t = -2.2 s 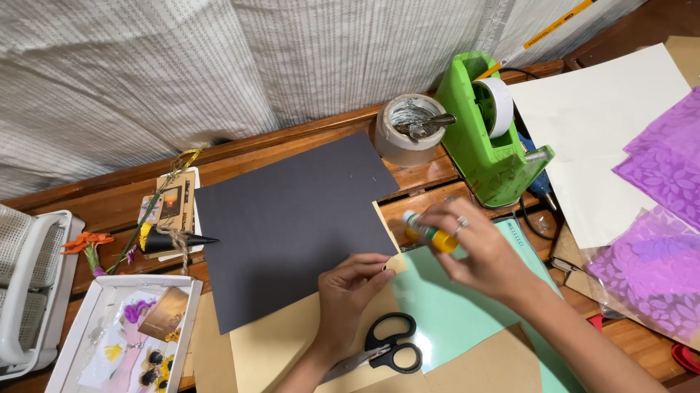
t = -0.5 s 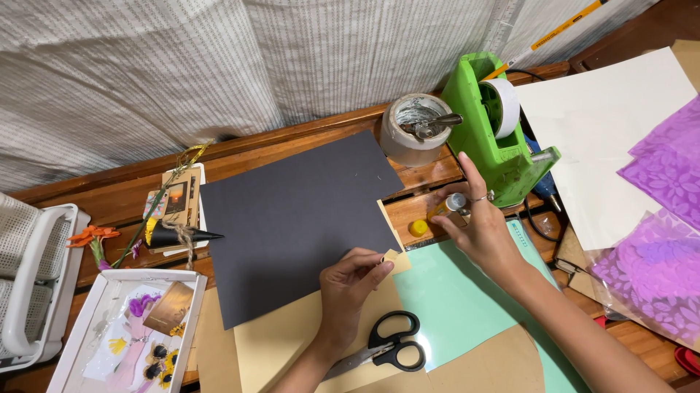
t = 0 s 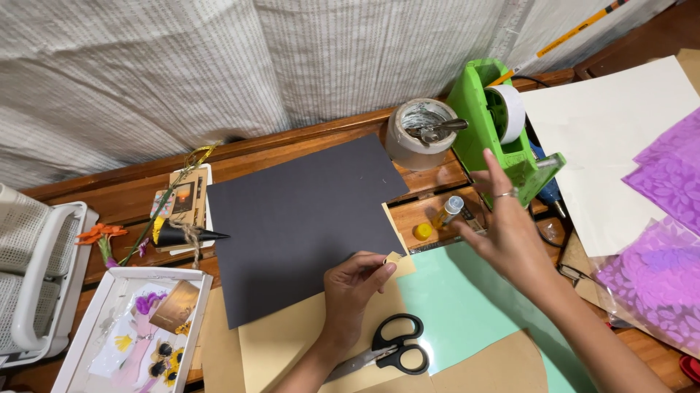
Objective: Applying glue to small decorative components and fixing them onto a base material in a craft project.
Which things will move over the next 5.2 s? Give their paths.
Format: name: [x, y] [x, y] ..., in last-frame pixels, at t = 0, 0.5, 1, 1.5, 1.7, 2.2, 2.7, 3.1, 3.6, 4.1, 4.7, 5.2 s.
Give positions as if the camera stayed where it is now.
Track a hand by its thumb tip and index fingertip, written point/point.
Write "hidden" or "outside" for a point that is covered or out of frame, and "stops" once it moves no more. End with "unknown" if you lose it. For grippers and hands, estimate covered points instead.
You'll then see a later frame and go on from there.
small tan paper flower with black center: [392, 260] [392, 264] [396, 266] [398, 267] [397, 267] [397, 266] [398, 266] [398, 264] [397, 265] [397, 266] [399, 266] [397, 274]
left hand: [393, 268]/[391, 266] [390, 269]/[392, 264] [400, 273]/[404, 264] [401, 275]/[403, 267] [399, 273]/[400, 267] [395, 271]/[394, 269] [399, 274]/[398, 264] [396, 271]/[395, 267] [399, 271]/[398, 264] [398, 273]/[397, 267] [397, 271]/[398, 268] [408, 283]/[407, 270]
right hand: [451, 228]/[489, 151] [397, 274]/[390, 259] [402, 266]/[396, 269] [404, 266]/[401, 273] [404, 266]/[397, 270] [405, 274]/[395, 260] [405, 267]/[397, 262] [404, 268]/[393, 260] [405, 267]/[398, 265] [405, 268]/[397, 265] [404, 269]/[393, 265] [406, 274]/[394, 271]

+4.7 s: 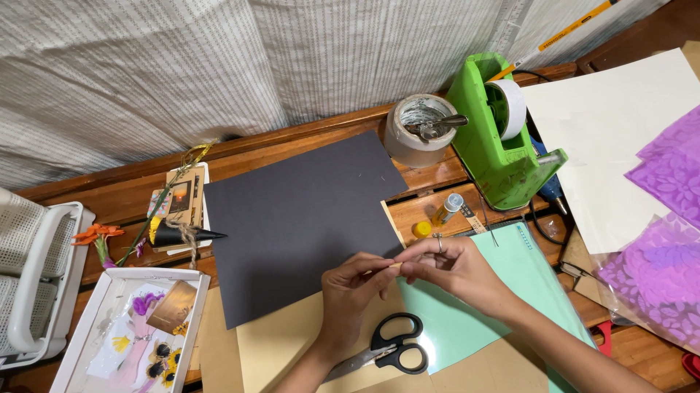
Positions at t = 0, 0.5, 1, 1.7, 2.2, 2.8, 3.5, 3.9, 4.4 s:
left hand: [395, 270]/[397, 267] [406, 282]/[405, 269] [398, 274]/[396, 266] [394, 269]/[399, 263] [392, 270]/[402, 267] [396, 272]/[398, 260] [402, 279]/[403, 266] [401, 276]/[398, 258] [395, 272]/[399, 265]

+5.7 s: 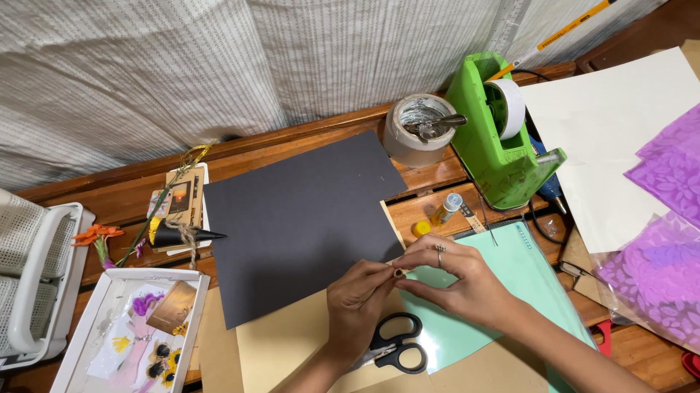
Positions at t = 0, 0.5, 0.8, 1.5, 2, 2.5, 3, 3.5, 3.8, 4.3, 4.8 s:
small tan paper flower with black center: [399, 273] [385, 261] [384, 257] [393, 268] [393, 265] [396, 262] [396, 263] [396, 264] [397, 267] stops
left hand: [395, 278]/[400, 269] [394, 268]/[391, 263] [390, 266]/[390, 255] [399, 273]/[398, 267] [396, 271]/[398, 256] [393, 270]/[401, 249] [394, 270]/[403, 250] [391, 267]/[404, 250] [385, 264]/[403, 253] [399, 273]/[404, 250] [406, 277]/[412, 251]
right hand: [397, 286]/[392, 267] [431, 247]/[430, 266] [406, 263]/[394, 244] [396, 278]/[391, 266] [398, 270]/[394, 269] [401, 265]/[399, 264] [404, 265]/[398, 262] [401, 267]/[398, 264] [403, 261]/[394, 265] [404, 258]/[398, 264] [402, 256]/[405, 268]

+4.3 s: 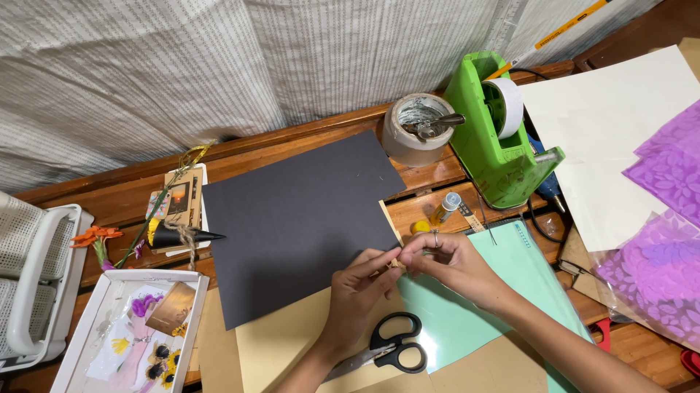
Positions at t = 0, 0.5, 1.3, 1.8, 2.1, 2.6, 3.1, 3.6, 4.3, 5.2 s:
left hand: [397, 272]/[403, 249] [405, 276]/[410, 250] [395, 267]/[396, 254] [389, 265]/[398, 254] [383, 260]/[397, 259] [384, 263]/[391, 261] [389, 264]/[396, 262] [383, 261]/[389, 255] [386, 265]/[399, 252] [397, 267]/[401, 253]

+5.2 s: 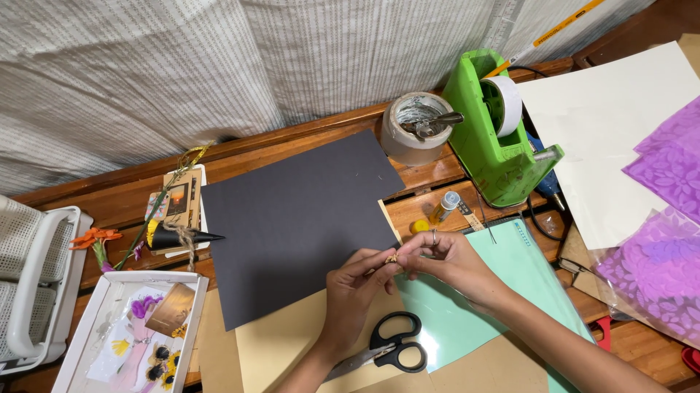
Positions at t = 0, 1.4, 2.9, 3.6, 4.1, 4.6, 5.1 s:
left hand: [395, 267]/[399, 253] [391, 265]/[395, 253] [386, 262]/[398, 258] [392, 266]/[396, 261] [386, 262]/[394, 265] [381, 259]/[393, 269] [391, 266]/[394, 259]

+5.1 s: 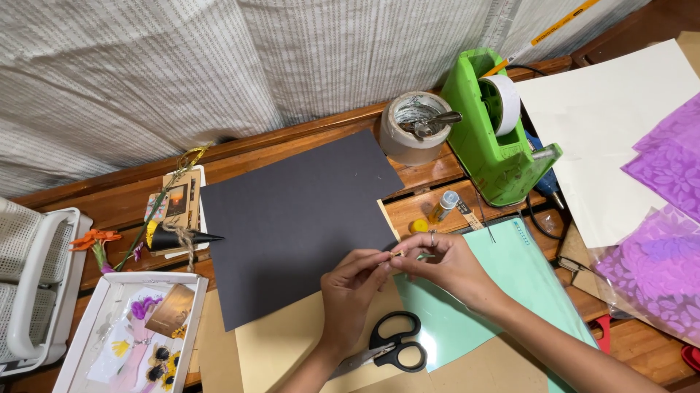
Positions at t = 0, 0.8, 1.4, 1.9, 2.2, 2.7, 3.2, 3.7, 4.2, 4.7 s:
small tan paper flower with black center: [395, 254] [391, 258] [389, 261] [388, 262] [388, 267] [390, 257] stops
right hand: [393, 261]/[391, 256] [392, 262]/[388, 258] [389, 267]/[385, 263] [391, 267]/[386, 263] [391, 270]/[388, 265] [396, 261]/[390, 256] [399, 257]/[393, 257] [397, 257]/[392, 259] [401, 248]/[399, 263] [393, 261]/[391, 259]

